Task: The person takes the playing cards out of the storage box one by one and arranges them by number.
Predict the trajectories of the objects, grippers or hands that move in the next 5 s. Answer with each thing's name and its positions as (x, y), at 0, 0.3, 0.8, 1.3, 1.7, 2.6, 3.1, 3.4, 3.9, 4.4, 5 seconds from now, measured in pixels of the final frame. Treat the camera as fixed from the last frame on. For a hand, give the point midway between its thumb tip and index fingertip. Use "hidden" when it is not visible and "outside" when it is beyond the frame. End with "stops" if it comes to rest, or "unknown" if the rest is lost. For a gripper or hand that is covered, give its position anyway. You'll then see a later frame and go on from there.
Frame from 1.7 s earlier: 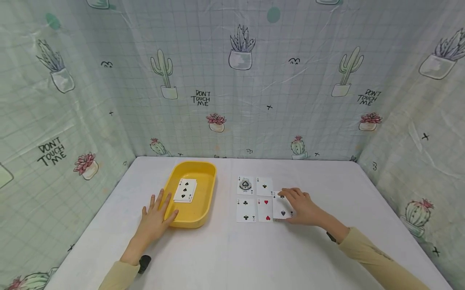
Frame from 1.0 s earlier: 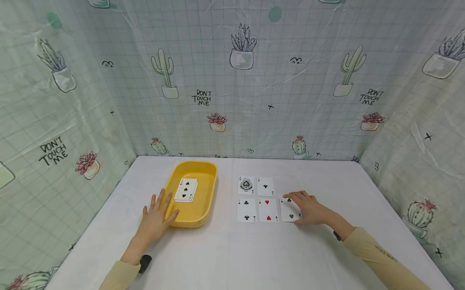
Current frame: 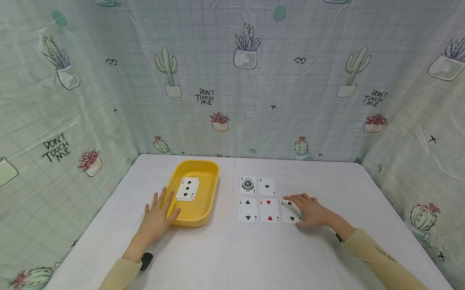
right hand: (289, 211) (285, 208) (267, 198) (247, 191) (231, 188) (199, 187) (189, 191) (186, 191) (183, 189) stops

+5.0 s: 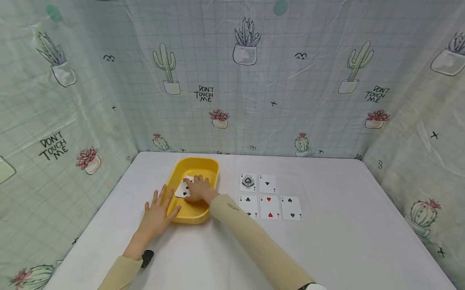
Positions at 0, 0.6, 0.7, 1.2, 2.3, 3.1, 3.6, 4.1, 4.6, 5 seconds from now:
three of spades card: (186, 188) (186, 189) (186, 189) (186, 187) (195, 184) (211, 188) (228, 199) (246, 205) (256, 212) (256, 217)
right hand: (181, 189) (182, 190) (182, 190) (180, 188) (190, 184) (207, 190) (224, 200) (242, 207) (253, 213) (253, 219)

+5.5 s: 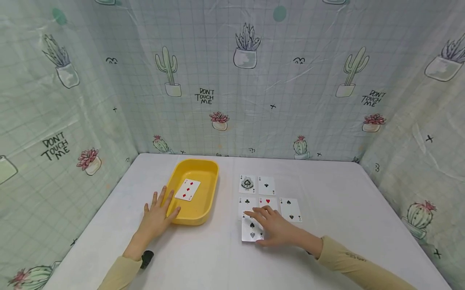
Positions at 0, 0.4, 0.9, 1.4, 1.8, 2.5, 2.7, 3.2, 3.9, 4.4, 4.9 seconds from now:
three of spades card: (252, 226) (250, 236) (249, 239) (250, 239) (248, 244) stops
right hand: (249, 229) (245, 238) (244, 243) (245, 243) (242, 236) (225, 214) (219, 207) (199, 193) (188, 190) (181, 191) (180, 193)

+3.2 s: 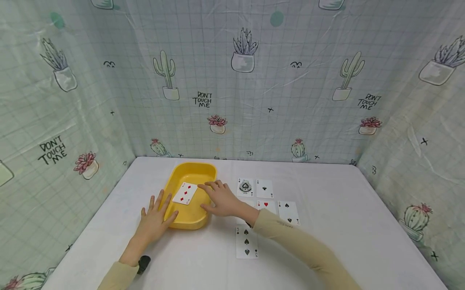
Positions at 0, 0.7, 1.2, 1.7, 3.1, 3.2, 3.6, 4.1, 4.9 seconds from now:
three of diamonds card: (185, 193) (185, 193) (184, 193) (183, 193) (184, 194) (184, 193) (187, 191) (193, 186) (208, 189)
right hand: (197, 196) (186, 192) (179, 194) (178, 196) (180, 196) (181, 195) (184, 191) (189, 186) (204, 191)

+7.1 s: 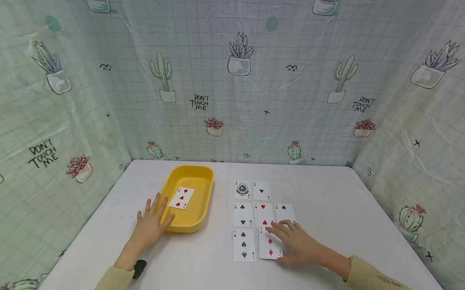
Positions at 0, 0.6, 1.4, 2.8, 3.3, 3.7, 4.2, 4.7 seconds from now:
right hand: (269, 245) (267, 250) (267, 247) (216, 196) (198, 194) (191, 191) (182, 192) (180, 198)

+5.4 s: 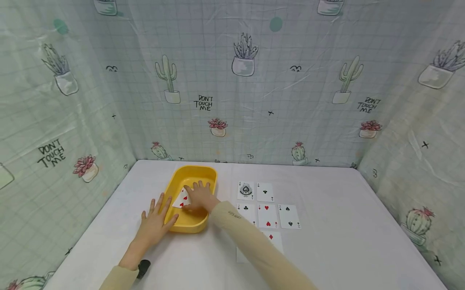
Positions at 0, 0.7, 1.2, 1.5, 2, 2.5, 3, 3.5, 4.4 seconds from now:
three of hearts card: (185, 198) (184, 198) (184, 198) (185, 197) (186, 196) (187, 195) (191, 191) (203, 193) (233, 212)
right hand: (181, 198) (179, 199) (180, 199) (181, 198) (180, 196) (180, 196) (184, 192) (198, 193) (227, 213)

